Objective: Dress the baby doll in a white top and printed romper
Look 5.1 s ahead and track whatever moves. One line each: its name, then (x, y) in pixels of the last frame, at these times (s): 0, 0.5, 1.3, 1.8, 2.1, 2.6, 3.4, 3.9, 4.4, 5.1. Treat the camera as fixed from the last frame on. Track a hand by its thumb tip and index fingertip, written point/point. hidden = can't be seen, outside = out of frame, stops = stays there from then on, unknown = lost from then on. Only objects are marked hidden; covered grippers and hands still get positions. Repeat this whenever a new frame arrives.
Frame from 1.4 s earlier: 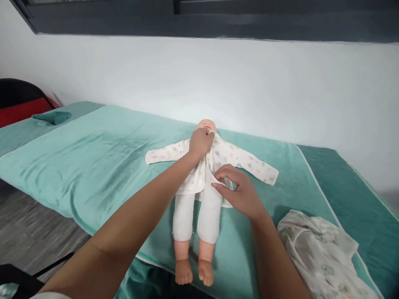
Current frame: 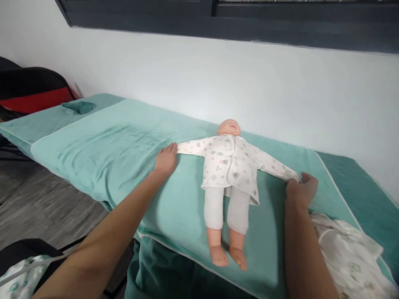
baby doll: (229, 178) (229, 178) (229, 178) (228, 178) (230, 172) (233, 168) (224, 204) stops
white printed baby top: (231, 164) (230, 163) (233, 164) (233, 165) (237, 158) (238, 155) (248, 169) stops
printed romper pants: (346, 257) (346, 257) (346, 257) (346, 257) (346, 257) (346, 257) (346, 257) (346, 268) (300, 221) (229, 188)
left hand: (172, 153)/(175, 142) (170, 152)/(173, 142) (201, 174)/(204, 167) (210, 164)/(210, 158) (218, 155)/(218, 148) (212, 152)/(212, 150) (206, 166)/(208, 165) (231, 234)/(232, 228) (222, 232)/(222, 233) (224, 160)/(226, 120)
right hand: (290, 179)/(299, 172) (271, 172)/(270, 166) (264, 198)/(262, 191) (255, 171)/(255, 174) (254, 162)/(250, 160) (255, 166)/(253, 159) (293, 227)/(295, 214) (330, 282)/(347, 278) (308, 204)/(315, 179) (207, 195)/(217, 150)

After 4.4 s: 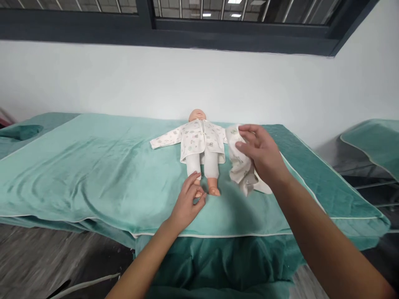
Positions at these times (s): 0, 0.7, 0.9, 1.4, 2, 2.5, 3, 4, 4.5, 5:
printed romper pants: (244, 162) (193, 151) (193, 157) (188, 154) (199, 158) (198, 147) (196, 145) (199, 159) (198, 158) (203, 153)
left hand: (203, 192)/(203, 193) (180, 127)/(174, 102) (176, 130)/(175, 115) (174, 118)/(177, 102) (198, 130)/(195, 123) (196, 122)/(194, 120) unknown
right hand: (236, 142)/(239, 130) (170, 144)/(172, 119) (183, 154)/(178, 134) (186, 137)/(182, 136) (191, 122)/(191, 123) (187, 115)/(193, 123) (192, 126)/(198, 129) (197, 123)/(194, 125) (195, 150)/(190, 146) (205, 126)/(197, 130)

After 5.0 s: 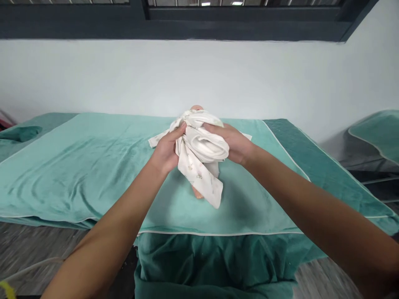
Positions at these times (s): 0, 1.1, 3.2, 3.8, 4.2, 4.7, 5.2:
printed romper pants: (201, 152) (206, 202) (211, 177) (202, 169) (198, 169) (199, 165) (200, 161)
left hand: (190, 122)/(198, 119) (213, 182)/(211, 184) (218, 166)/(215, 159) (203, 150)/(201, 149) (199, 136)/(196, 142) (194, 146)/(192, 145) (200, 154)/(199, 151)
right hand: (202, 124)/(194, 128) (217, 183)/(215, 178) unknown

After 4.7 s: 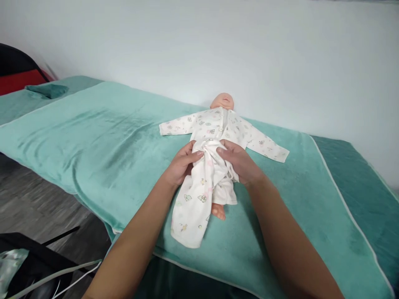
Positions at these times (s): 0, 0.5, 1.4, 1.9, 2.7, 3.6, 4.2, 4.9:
printed romper pants: (204, 181) (208, 175) (210, 182) (212, 206) (210, 205) (206, 190) (205, 198) (200, 197)
left hand: (204, 153)/(203, 149) (210, 167)/(210, 160) (205, 163)/(208, 162) (206, 212)/(206, 202) (190, 201)/(192, 206) (181, 175)/(182, 176) (187, 202)/(180, 195) (180, 182)/(175, 188)
right hand: (215, 153)/(214, 151) (216, 152)/(218, 150) (207, 164)/(206, 159) (209, 178)/(207, 176) (205, 183)/(214, 183) (210, 172)/(213, 171) (202, 180)/(199, 178) (206, 194)/(200, 178)

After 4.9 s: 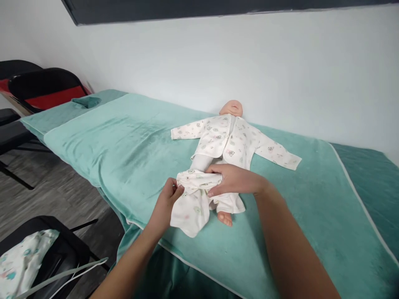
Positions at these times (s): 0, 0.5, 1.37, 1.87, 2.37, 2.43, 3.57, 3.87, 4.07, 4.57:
printed romper pants: (203, 197) (206, 196) (203, 195) (206, 182) (205, 180) (205, 180) (206, 185) (208, 181) (210, 179) (206, 180)
left hand: (185, 182)/(181, 187) (182, 186)/(176, 188) (183, 184)/(180, 194) (188, 167)/(187, 174) (190, 161)/(191, 165) (192, 160)/(192, 164) (188, 183)/(184, 191) (188, 171)/(187, 175) (185, 165)/(185, 169) (179, 160)/(181, 158)
right hand: (208, 194)/(203, 179) (211, 177)/(217, 177) (210, 180)/(211, 178) (214, 166)/(216, 163) (204, 176)/(207, 177) (206, 173)/(208, 176) (203, 181)/(205, 178) (207, 175)/(212, 178) (211, 169)/(211, 172) (205, 167)/(206, 164)

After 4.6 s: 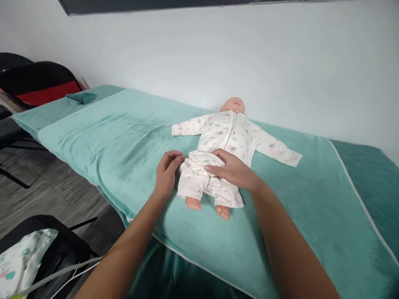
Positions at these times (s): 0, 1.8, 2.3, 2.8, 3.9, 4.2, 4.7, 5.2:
left hand: (180, 157)/(183, 156) (177, 124)/(179, 134) (176, 136)/(173, 135) (199, 152)/(200, 153) (199, 162)/(199, 159) (198, 160)/(194, 160) (197, 155)/(196, 160) (198, 171)/(194, 170)
right hand: (208, 165)/(209, 162) (279, 148)/(281, 152) (292, 171)/(293, 170) (243, 167)/(238, 171) (237, 176)/(239, 174) (241, 166)/(247, 171) (242, 155)/(245, 166) (238, 174)/(239, 171)

